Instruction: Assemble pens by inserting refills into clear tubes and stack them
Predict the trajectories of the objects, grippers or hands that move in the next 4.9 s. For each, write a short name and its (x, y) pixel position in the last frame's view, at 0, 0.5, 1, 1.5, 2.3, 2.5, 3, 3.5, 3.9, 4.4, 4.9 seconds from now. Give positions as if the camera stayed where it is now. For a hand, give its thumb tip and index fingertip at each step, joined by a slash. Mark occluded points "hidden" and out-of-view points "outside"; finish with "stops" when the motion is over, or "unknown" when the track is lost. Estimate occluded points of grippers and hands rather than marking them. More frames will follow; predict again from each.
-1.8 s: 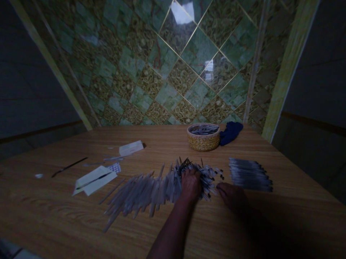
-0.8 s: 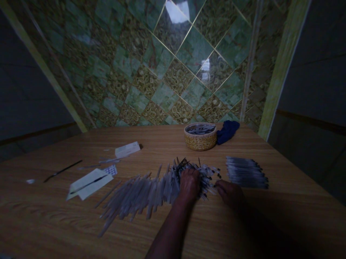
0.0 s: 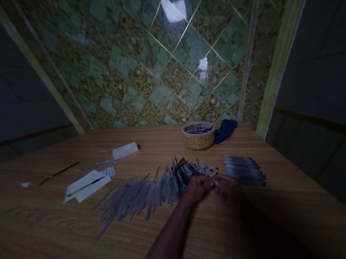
left hand: (215, 184)/(217, 188) (202, 185)/(204, 188) (201, 190)/(203, 189) (201, 190)/(203, 188) (200, 188)/(205, 185) (198, 187)/(204, 184) (190, 183)/(194, 184) (186, 181)/(190, 182) (189, 181)/(192, 184) (203, 186)/(206, 187) (201, 183)/(203, 183)
right hand: (215, 181)/(212, 180) (221, 176)/(221, 178) (222, 175)/(222, 178) (224, 174)/(224, 177) (224, 175)/(224, 177) (224, 175)/(224, 178) (224, 175)/(224, 178) (224, 176)/(224, 178) (223, 176)/(224, 179) (223, 176)/(223, 179) (224, 179)/(225, 180)

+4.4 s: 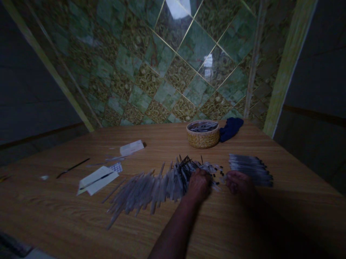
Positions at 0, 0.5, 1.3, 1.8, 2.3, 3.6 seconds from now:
clear pen tube: hidden hidden hidden (172, 173) (196, 178) (190, 175)
thin black pen refill: hidden hidden hidden hidden (220, 184) (210, 166)
left hand: (207, 184)/(210, 184) (205, 181)/(207, 181) (176, 179)/(181, 179) (175, 176)/(179, 177) (203, 182)/(202, 179) (188, 180)/(191, 180)
right hand: (227, 174)/(227, 177) (228, 177)/(229, 178) (228, 179)/(229, 180) (228, 179)/(228, 179) (221, 186)/(222, 189) (227, 168)/(224, 169)

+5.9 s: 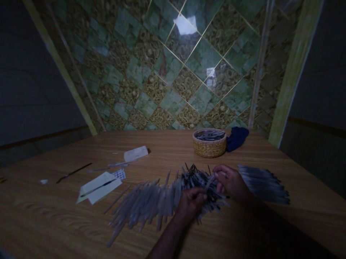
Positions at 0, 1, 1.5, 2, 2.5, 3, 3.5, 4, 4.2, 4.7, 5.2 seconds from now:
clear pen tube: (208, 184) (191, 189) (192, 189) (206, 194) (214, 200) (217, 200) (218, 203) (219, 201) (218, 201) (209, 196) (211, 198)
thin black pen refill: (222, 175) (208, 195) (207, 194) (211, 204) hidden hidden hidden hidden hidden hidden hidden
right hand: (214, 173)/(214, 174) (211, 201)/(214, 200) (213, 199)/(214, 197) (213, 214)/(216, 218) (223, 218)/(221, 217) (218, 200)/(219, 205) (220, 201)/(223, 207) (221, 200)/(223, 205) (230, 180)/(227, 181) (234, 197)/(226, 193) (228, 187)/(227, 188)

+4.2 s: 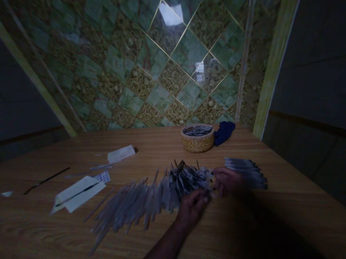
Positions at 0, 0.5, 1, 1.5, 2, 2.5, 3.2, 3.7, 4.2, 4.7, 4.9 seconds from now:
clear pen tube: (203, 196) (196, 192) (197, 194) (204, 191) (205, 191) (205, 190) (205, 191) (206, 194) stops
left hand: (208, 199)/(209, 199) (199, 193)/(202, 194) (200, 195)/(202, 198) (204, 200)/(207, 201) (203, 200)/(206, 202) (203, 200)/(205, 202) (204, 201)/(204, 208) (200, 205)/(200, 212) (197, 204)/(198, 210) stops
right hand: (214, 175)/(212, 176) (219, 190)/(213, 187) (214, 182)/(214, 183) (214, 178)/(213, 178) (212, 177)/(211, 178) (211, 179)/(210, 178) (211, 181)/(211, 181) (212, 188)/(214, 188) (212, 181)/(215, 192) (210, 184)/(212, 189) (210, 183)/(215, 193)

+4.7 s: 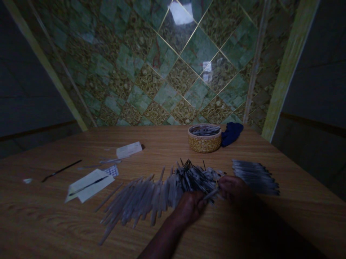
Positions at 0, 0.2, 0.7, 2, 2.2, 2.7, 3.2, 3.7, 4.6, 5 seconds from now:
clear pen tube: (211, 194) (212, 194) (211, 194) (209, 187) (213, 180) (235, 176) (249, 168) (246, 167) hidden hidden
left hand: (204, 203)/(205, 209) (204, 203)/(205, 209) (204, 203)/(204, 209) (198, 194)/(200, 197) (199, 195)/(202, 198) (200, 191)/(201, 185) (195, 189)/(198, 189) (194, 190)/(196, 191) (179, 185)/(182, 186) (174, 187)/(176, 189)
right hand: (219, 184)/(220, 190) (218, 183)/(223, 193) (217, 186)/(219, 190) (221, 175)/(225, 185) (220, 179)/(220, 179) (235, 177)/(234, 179) (252, 174)/(249, 171) (251, 172)/(243, 168) (245, 168)/(244, 164) (222, 192)/(217, 190)

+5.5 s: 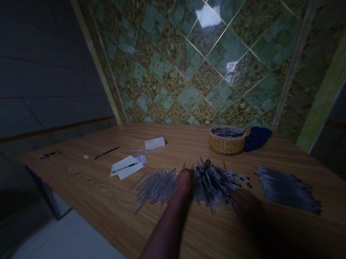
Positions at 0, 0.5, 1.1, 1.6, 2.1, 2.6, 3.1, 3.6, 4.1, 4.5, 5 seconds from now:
clear pen tube: hidden hidden (193, 171) (205, 176) (203, 175) (203, 176) (203, 176) (204, 176) (217, 186) (217, 183) (213, 178)
thin black pen refill: hidden hidden (237, 194) (249, 188) (259, 186) (259, 187) (258, 188) (258, 188) (256, 187) (249, 179) (245, 181)
left hand: (192, 177)/(195, 175) (196, 178)/(197, 178) (196, 179)/(199, 176) (214, 179)/(213, 173) (211, 174)/(213, 175) (211, 176)/(214, 174) (211, 175)/(212, 177) (212, 177)/(214, 178) (227, 191)/(229, 191) (228, 185)/(229, 184) (224, 181)/(222, 172)
right hand: (234, 198)/(229, 199) (232, 204)/(230, 201) (239, 197)/(236, 200) (244, 189)/(241, 189) (252, 185)/(248, 187) (252, 186)/(247, 188) (251, 186)/(246, 188) (252, 186)/(248, 192) (249, 187)/(246, 193) (249, 181)/(244, 180) (249, 185)/(249, 192)

